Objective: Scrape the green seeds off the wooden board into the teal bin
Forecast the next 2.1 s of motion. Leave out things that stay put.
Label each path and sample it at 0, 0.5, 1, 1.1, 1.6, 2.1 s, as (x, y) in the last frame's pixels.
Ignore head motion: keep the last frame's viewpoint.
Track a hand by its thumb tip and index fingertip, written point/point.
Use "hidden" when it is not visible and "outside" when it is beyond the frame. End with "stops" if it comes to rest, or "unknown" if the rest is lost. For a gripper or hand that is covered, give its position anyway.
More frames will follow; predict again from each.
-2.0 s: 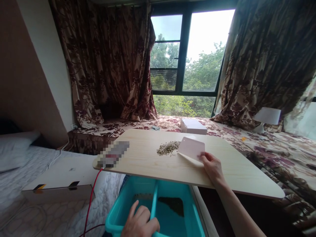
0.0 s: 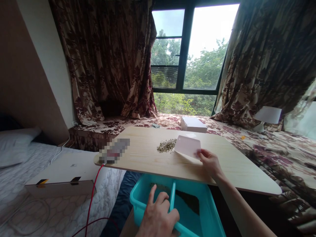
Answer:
translucent white plastic scraper: (188, 147) (184, 152) (183, 160) (180, 163) (182, 155) (182, 155)
left hand: (180, 230)/(172, 219) (179, 229)/(172, 218) (178, 230)/(172, 217) (179, 230)/(172, 217) (178, 225)/(171, 214) (172, 226)/(167, 214)
right hand: (197, 151)/(195, 151) (196, 157)/(192, 156) (195, 166)/(192, 165) (193, 168)/(190, 168) (192, 160)/(190, 160) (195, 162)/(192, 161)

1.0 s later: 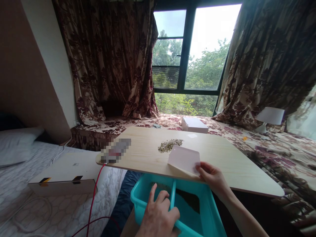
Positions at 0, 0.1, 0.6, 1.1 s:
left hand: (178, 230)/(173, 217) (179, 230)/(173, 217) (179, 225)/(172, 214) (173, 226)/(168, 214)

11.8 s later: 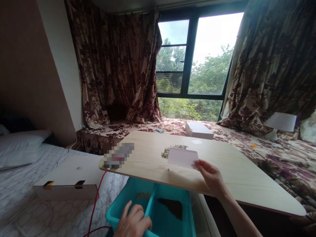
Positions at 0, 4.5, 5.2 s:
teal two-compartment plastic bin: (151, 208) (161, 209) (152, 207)
left hand: (144, 230)/(146, 229) (152, 223)/(156, 228) (145, 230)/(149, 225)

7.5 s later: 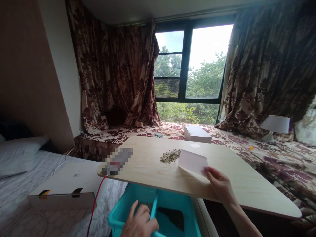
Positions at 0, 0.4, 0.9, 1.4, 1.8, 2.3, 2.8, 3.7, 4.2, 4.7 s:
translucent white plastic scraper: (193, 163) (188, 165) (183, 168) (176, 181) (187, 164) (183, 165) (175, 167) (196, 157) (192, 156) (188, 160)
teal two-compartment plastic bin: (155, 213) (171, 216) (173, 219) (172, 221) (172, 222) (172, 221) (171, 220) (163, 213) (162, 216) (161, 220)
left hand: (152, 222)/(156, 230) (169, 229)/(170, 235) outside/(171, 236) outside/(172, 236) outside outside outside/(171, 236) (166, 231)/(162, 229) unknown
right hand: (204, 169)/(201, 166) (199, 170)/(197, 171) (194, 174)/(194, 177) (189, 188)/(188, 192) (197, 174)/(195, 174) (193, 170)/(192, 173) (187, 174)/(187, 179) (203, 165)/(202, 163) (201, 161)/(198, 162) (198, 163)/(194, 163)

